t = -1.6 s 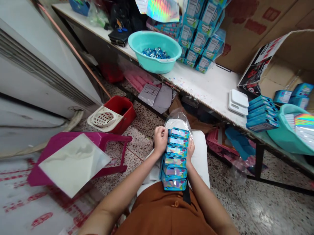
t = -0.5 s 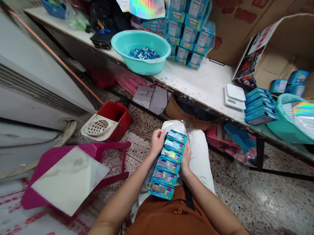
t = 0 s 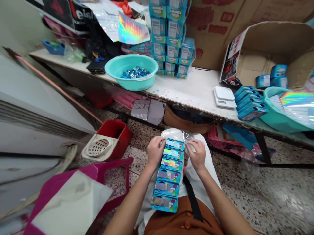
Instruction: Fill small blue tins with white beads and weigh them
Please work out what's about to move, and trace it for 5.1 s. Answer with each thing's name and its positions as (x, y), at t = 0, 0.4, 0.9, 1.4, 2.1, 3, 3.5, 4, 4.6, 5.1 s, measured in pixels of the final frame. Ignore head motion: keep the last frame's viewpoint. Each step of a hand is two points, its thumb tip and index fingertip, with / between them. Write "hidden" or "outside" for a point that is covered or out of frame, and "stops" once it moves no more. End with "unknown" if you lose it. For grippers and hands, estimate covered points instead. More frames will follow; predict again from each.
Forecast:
display pack of blue candy boxes: (169, 175) (168, 175) (170, 179) (168, 179) (166, 175) hidden hidden (169, 159) (168, 175) (172, 173)
clear plastic bag: (176, 137) (176, 135) (180, 131) (179, 130) (178, 130) hidden hidden (172, 141) (172, 149) (172, 153)
left hand: (165, 141)/(166, 140) (165, 142)/(165, 141) (163, 146)/(163, 144) (161, 146)/(161, 145) (158, 149)/(158, 147) unknown
right hand: (188, 145)/(188, 142) (185, 141)/(182, 139) (182, 150)/(177, 145) (178, 149)/(175, 146) (176, 154)/(175, 154) unknown

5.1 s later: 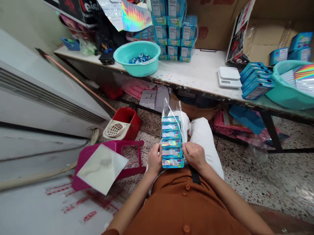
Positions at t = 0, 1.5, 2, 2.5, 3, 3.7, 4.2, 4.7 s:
display pack of blue candy boxes: (172, 142) (168, 148) (169, 145) (171, 146) (176, 149) (174, 150) (177, 147) (189, 136)
clear plastic bag: (172, 125) (169, 142) (169, 140) (171, 142) (176, 145) (174, 145) (176, 143) (189, 131)
left hand: (162, 147)/(162, 153) (158, 171)/(160, 167) (163, 167)/(164, 163) (169, 173)/(171, 170) (171, 186)/(175, 184) (160, 157)/(158, 153) (174, 155)/(170, 146) (177, 142)/(175, 133)
right hand: (183, 145)/(185, 152) (185, 161)/(187, 161) (187, 156)/(183, 152) (192, 165)/(188, 162) (196, 179)/(192, 175) (200, 148)/(193, 145) (187, 155)/(179, 145) (202, 145)/(191, 138)

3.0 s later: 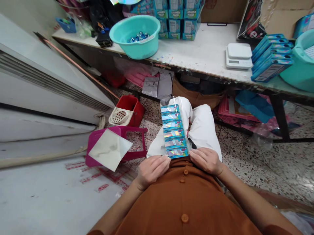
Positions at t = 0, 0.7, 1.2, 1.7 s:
display pack of blue candy boxes: (174, 131) (173, 133) (175, 130) (188, 119)
clear plastic bag: (174, 127) (173, 129) (175, 126) (188, 114)
left hand: (167, 163)/(171, 161) (159, 139)/(158, 136) (172, 138)/(169, 130) (175, 125)/(175, 118)
right hand: (192, 158)/(189, 154) (198, 131)/(192, 129) (185, 136)/(177, 127) (199, 126)/(190, 121)

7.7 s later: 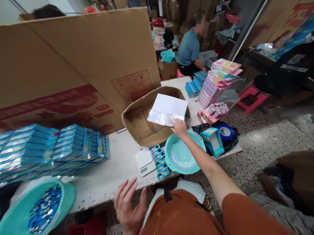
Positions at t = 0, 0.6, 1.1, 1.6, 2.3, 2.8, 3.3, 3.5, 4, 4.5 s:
teal cardboard tray with white inside: (213, 140) (210, 137) (217, 131) (222, 128) (233, 120) (148, 176) (121, 184) (119, 177) (117, 175) (117, 175)
stack of teal cardboard trays: (214, 143) (208, 143) (211, 138) (209, 136) (206, 134) stops
left hand: (143, 189)/(137, 184) (168, 179)/(169, 173) (166, 190)/(168, 183) (164, 192)/(165, 186) (171, 185)/(172, 179) (144, 189)/(139, 182) (115, 202)/(113, 195) (114, 190)/(108, 188) (138, 181)/(139, 176) (162, 181)/(158, 175)
right hand: (172, 130)/(169, 123) (218, 133)/(221, 138) (216, 134)/(216, 137) unknown

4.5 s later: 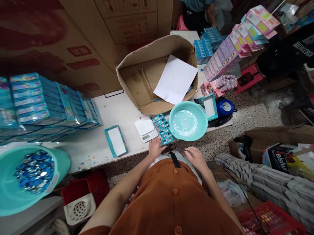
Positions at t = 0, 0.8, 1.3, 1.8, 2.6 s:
small blue candy box: (167, 140) (154, 152) (133, 131) (127, 141) (118, 157)
left hand: (166, 146)/(161, 141) (150, 156)/(152, 148) (134, 135)/(132, 131) (129, 145)/(125, 143) (118, 162)/(115, 158)
right hand: (186, 152)/(184, 151) (180, 166)/(177, 165) (171, 165)/(169, 164) (153, 145)/(153, 136) (154, 145)/(153, 134)

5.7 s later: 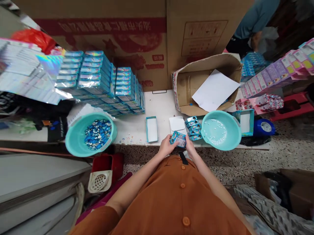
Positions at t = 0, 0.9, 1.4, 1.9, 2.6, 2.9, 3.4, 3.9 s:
small blue candy box: (179, 139) (177, 121) (177, 120) (177, 120) (176, 120) (175, 119) (172, 122) (173, 121)
left hand: (178, 141)/(175, 136) (177, 123)/(177, 117) (162, 143)/(159, 136) (156, 150)/(155, 147) (179, 122)/(174, 116) (188, 120)/(179, 116) (178, 124)/(177, 123) (174, 123)/(175, 117)
right hand: (186, 134)/(180, 136) (207, 146)/(203, 148) (200, 145)/(197, 147) (191, 146)/(190, 149) (209, 148)/(205, 150) (223, 145)/(219, 148) (233, 144)/(229, 147) (225, 148)/(221, 149)

